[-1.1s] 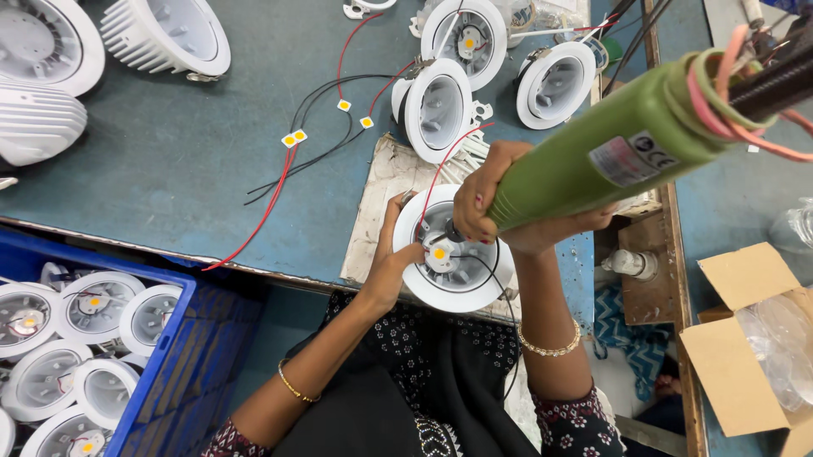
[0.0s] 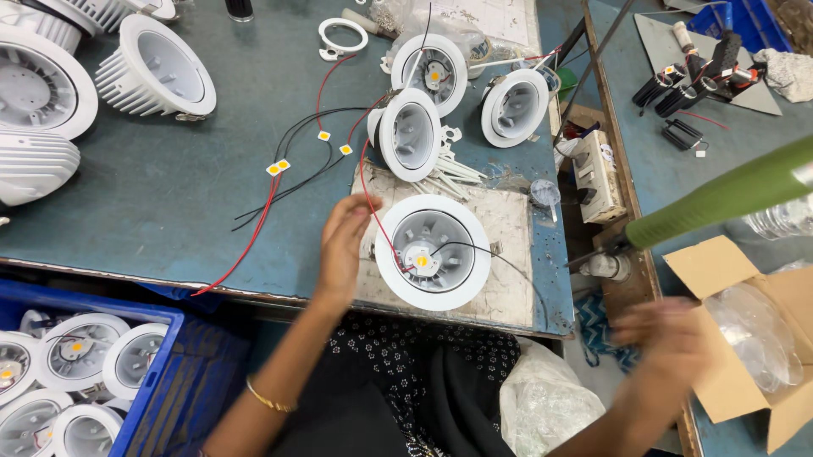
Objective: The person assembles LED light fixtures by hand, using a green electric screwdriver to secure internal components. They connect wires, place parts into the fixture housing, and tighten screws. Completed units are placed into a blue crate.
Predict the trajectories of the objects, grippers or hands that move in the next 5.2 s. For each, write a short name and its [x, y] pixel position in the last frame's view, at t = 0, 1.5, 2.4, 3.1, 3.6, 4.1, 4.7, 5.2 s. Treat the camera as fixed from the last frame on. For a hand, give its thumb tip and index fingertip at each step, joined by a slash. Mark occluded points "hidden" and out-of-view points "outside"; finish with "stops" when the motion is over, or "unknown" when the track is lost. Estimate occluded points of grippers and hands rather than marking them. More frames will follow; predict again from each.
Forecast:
red lead wire: [370, 203] [370, 203] [370, 203] [370, 203] [370, 203] [370, 203] [462, 223] [456, 264]
black lead wire: [502, 259] [438, 251] [417, 251] [408, 248] [381, 213] [374, 184] [382, 198] [388, 197]
left hand: [358, 212]/[371, 191] [397, 249]/[397, 237] [396, 250]/[397, 236] [368, 229]/[399, 228] [373, 198]/[377, 206] [342, 111]/[339, 117] [382, 233]/[387, 232] [391, 237]/[393, 233]
right hand: [681, 307]/[652, 304] [449, 260]/[444, 252] [434, 259]/[444, 264] [416, 256]/[430, 260] [408, 280]/[410, 257] [409, 316]/[416, 282] [451, 236]/[448, 237] [446, 256]/[453, 256]

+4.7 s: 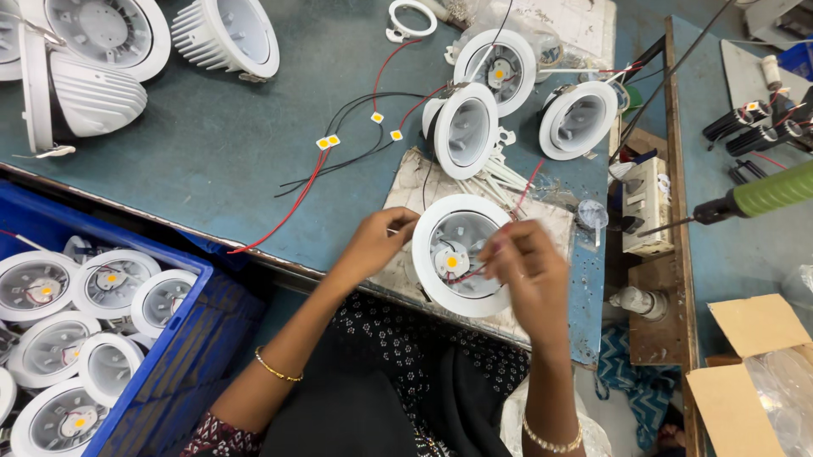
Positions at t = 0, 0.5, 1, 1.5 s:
red lead wire: [504, 231] [490, 266] [495, 293] [481, 293]
right hand: [493, 243]/[489, 244] [482, 262]/[489, 264] [470, 266]/[483, 269] [469, 271]/[475, 270]

